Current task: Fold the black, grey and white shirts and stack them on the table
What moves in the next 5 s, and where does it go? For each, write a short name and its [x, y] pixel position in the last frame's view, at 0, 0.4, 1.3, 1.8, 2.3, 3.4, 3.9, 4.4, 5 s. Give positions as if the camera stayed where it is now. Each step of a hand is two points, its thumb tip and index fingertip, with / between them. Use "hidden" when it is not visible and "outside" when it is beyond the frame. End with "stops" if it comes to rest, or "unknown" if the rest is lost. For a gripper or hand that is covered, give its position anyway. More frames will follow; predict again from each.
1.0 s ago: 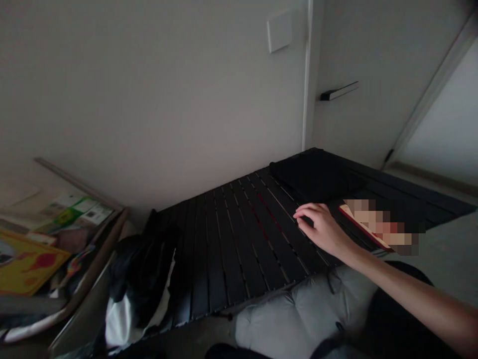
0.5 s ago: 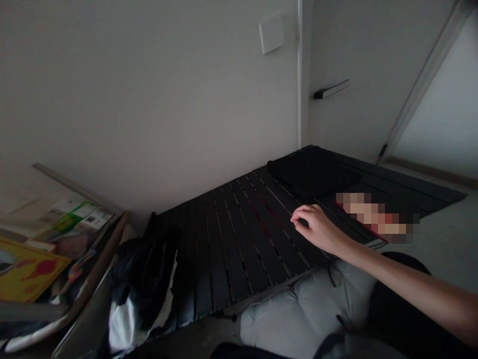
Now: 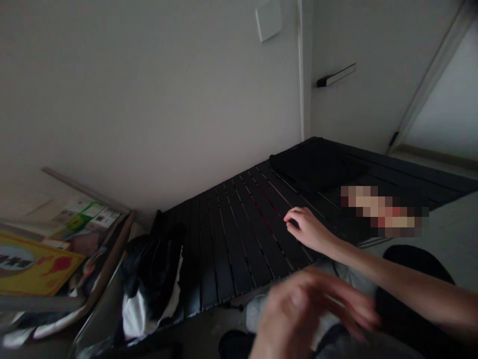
black shirt with white neck label: [154, 269] [154, 269] [155, 272] [157, 258] [230, 235] [268, 256] [269, 252] [264, 243] [260, 240]
left hand: [274, 270]/[310, 278] [164, 253]/[155, 248] [140, 258]/[139, 253] [138, 224]/[138, 211] [258, 228]/[259, 212] [240, 250]/[248, 247] [249, 238]/[219, 230] [204, 232]/[202, 223] [238, 213]/[229, 204]
right hand: [288, 224]/[284, 224] [250, 238]/[247, 225] [260, 235]/[257, 228] [247, 244]/[240, 227] [256, 226]/[254, 224] [260, 210]/[258, 206] [245, 201]/[243, 206] [304, 170]/[300, 170] [267, 197]/[263, 184]

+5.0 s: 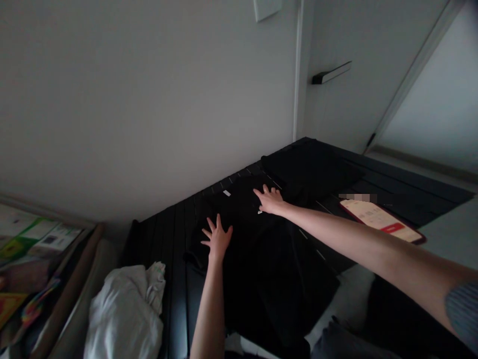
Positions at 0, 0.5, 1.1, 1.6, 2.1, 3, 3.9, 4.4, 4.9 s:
black shirt with white neck label: [258, 261] [249, 245] [247, 239] [249, 243] [259, 263] [254, 262] [252, 259] [257, 259] [268, 261]
left hand: [229, 227]/[218, 215] [181, 224]/[175, 210] [227, 219]/[230, 212] [223, 293]/[235, 259] [187, 316]/[199, 289] [214, 284]/[208, 274] [215, 224]/[203, 211] [224, 235]/[220, 216] [226, 275]/[220, 271]
right hand: [261, 207]/[256, 192] [272, 152]/[266, 148] [260, 202]/[256, 200] [306, 250]/[285, 236] [322, 226]/[311, 224] [288, 273]/[280, 247] [239, 229]/[240, 218] [221, 206]/[213, 196] unknown

